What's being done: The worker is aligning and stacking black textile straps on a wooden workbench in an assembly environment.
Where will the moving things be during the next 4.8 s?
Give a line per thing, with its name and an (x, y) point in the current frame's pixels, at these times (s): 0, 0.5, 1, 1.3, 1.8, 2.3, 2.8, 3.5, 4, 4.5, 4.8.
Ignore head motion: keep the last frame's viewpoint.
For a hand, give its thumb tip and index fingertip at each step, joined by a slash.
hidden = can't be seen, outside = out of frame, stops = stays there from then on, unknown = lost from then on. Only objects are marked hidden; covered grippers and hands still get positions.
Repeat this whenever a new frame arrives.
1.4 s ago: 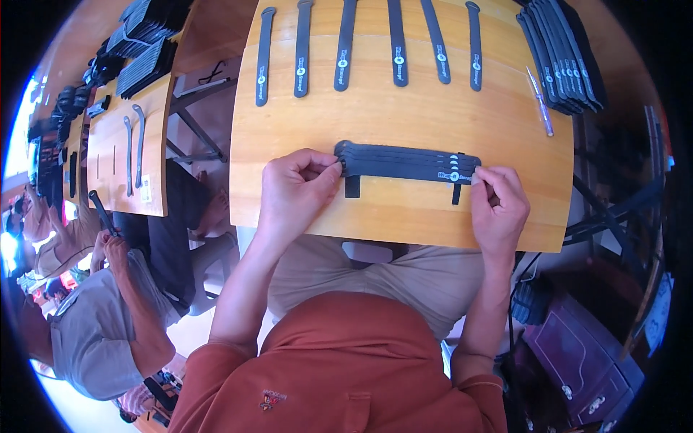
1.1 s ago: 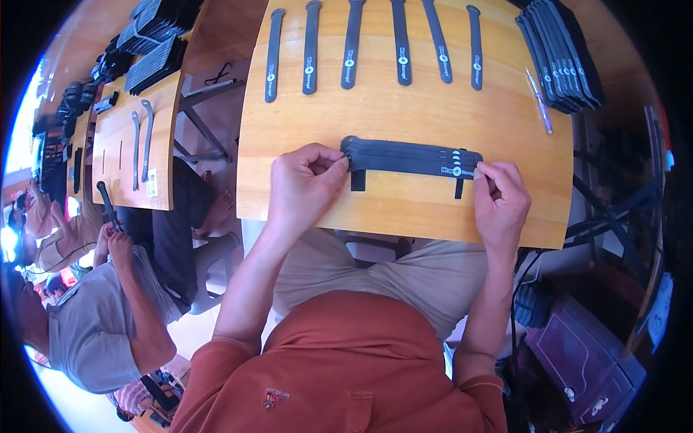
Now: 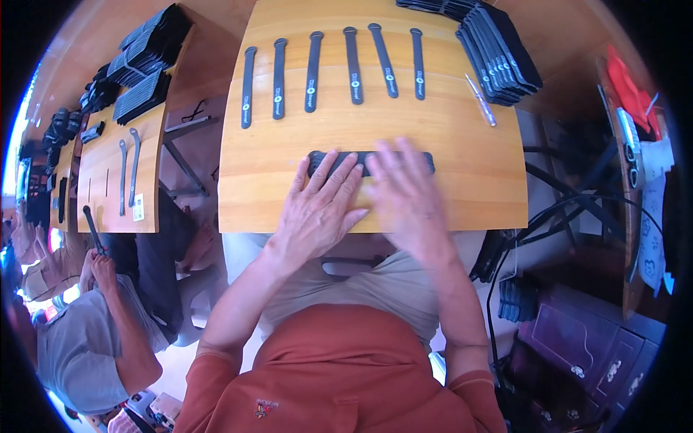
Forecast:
black strap with logo: (418, 64) (418, 64) (433, 76) (458, 136) (472, 187) (430, 292) (381, 218) (372, 174) stops
left hand: (363, 210)/(356, 170) (328, 217)/(321, 169) (330, 217)/(320, 172) (328, 215)/(318, 169) (327, 216)/(316, 170) (377, 273)/(395, 238) (329, 231)/(327, 224) (315, 180)/(316, 177) (310, 177)/(311, 177) stops
right hand: (383, 187)/(387, 159) (414, 172)/(423, 150) (437, 132)/(442, 116) (454, 209)/(465, 186) (465, 241)/(467, 234) (469, 307)/(485, 291) (446, 208)/(448, 200) (435, 174)/(433, 167) stops

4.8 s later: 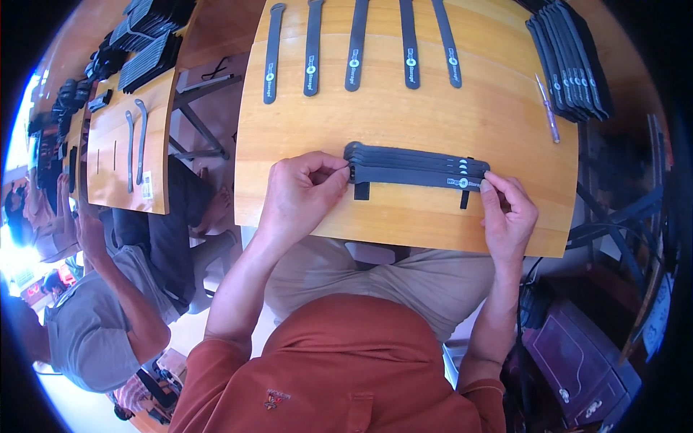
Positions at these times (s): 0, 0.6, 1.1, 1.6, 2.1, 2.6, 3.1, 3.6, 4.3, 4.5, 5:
black strap with logo: (447, 40) (447, 40) (447, 40) (447, 40) (447, 40) (447, 40) (447, 40) (447, 40) (448, 36) (454, 36) (516, 163)
left hand: (343, 174)/(344, 170) (343, 176)/(343, 171) (343, 175)/(342, 171) (342, 173)/(342, 172) (341, 173)/(341, 171) (344, 175)/(344, 170) (343, 173)/(341, 169) (350, 180)/(346, 155) unknown
right hand: (484, 185)/(486, 177) (484, 186)/(485, 178) (483, 186)/(485, 179) (483, 186)/(483, 180) (483, 186)/(483, 180) (483, 186)/(484, 179) (482, 189)/(481, 177) (402, 206)/(406, 176) (450, 113)/(458, 94) (459, 98)/(465, 85) (495, 237)/(508, 218)

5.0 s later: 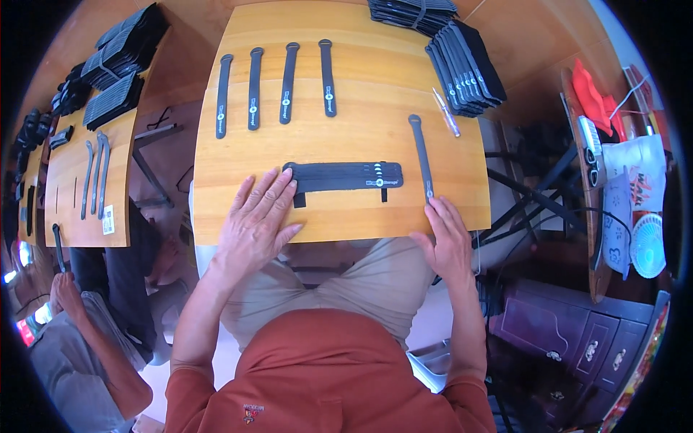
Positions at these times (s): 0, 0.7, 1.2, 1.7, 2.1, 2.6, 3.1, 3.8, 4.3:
black strap with logo: (422, 158) (436, 237) (388, 256) (344, 207) (341, 195) (344, 188) stops
left hand: (298, 225)/(290, 185) (331, 252)/(333, 228) (319, 261)/(328, 240) (297, 220)/(300, 212) (290, 204)/(288, 197) (283, 197)/(285, 194) stops
right hand: (422, 226)/(429, 207) (475, 282)/(481, 278) (431, 274)/(435, 254) (405, 206)/(407, 204) (399, 197)/(398, 187) (402, 187)/(402, 179) stops

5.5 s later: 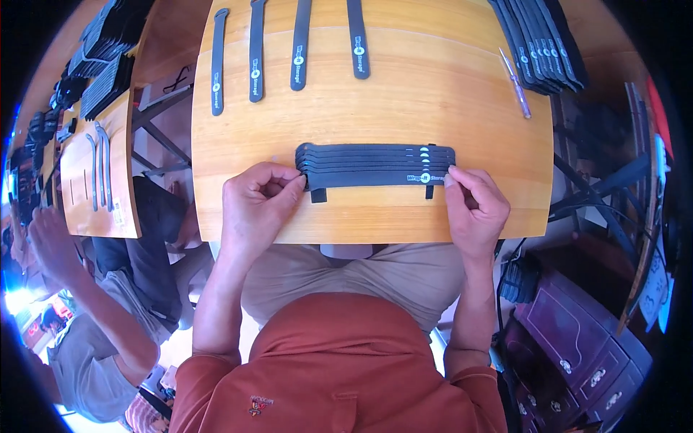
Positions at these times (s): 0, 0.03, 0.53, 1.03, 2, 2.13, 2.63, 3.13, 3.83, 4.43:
black strap with logo: (357, 34) (357, 34) (357, 34) (357, 34) (357, 34) (357, 34) (357, 34) (357, 34) (369, 20) (466, 93)
left hand: (299, 181)/(297, 180) (298, 182)/(297, 181) (299, 181)/(297, 181) (299, 180)/(298, 179) (303, 178)/(299, 177) (303, 179)/(300, 177) (309, 185)/(303, 163) (315, 218)/(306, 169) unknown
right hand: (450, 178)/(451, 170) (450, 179)/(451, 171) (450, 179)/(451, 171) (450, 178)/(451, 170) (452, 176)/(452, 169) (453, 176)/(452, 169) (378, 197)/(385, 169) (412, 202)/(426, 169) (391, 69)/(398, 73) (465, 151)/(457, 120)

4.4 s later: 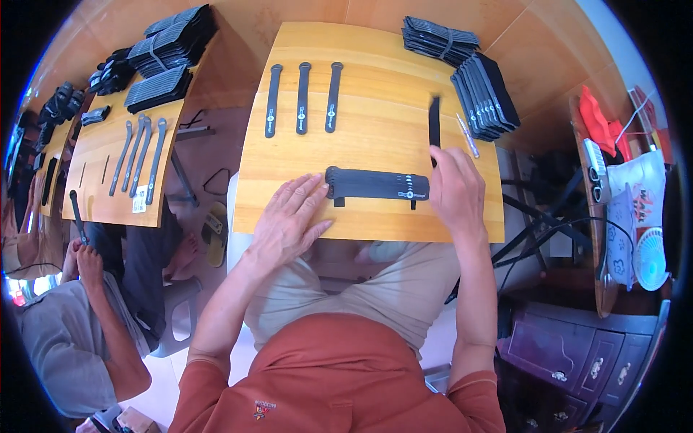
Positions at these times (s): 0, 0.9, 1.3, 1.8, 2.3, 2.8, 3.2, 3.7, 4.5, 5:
black strap with logo: (434, 128) (380, 214) (381, 200) (382, 192) stops
left hand: (329, 225)/(326, 188) (330, 228)/(330, 223) (326, 206)/(326, 207) (325, 200)/(325, 200) stops
right hand: (436, 168)/(430, 149) (432, 206)/(430, 200) (432, 202)/(429, 197) stops

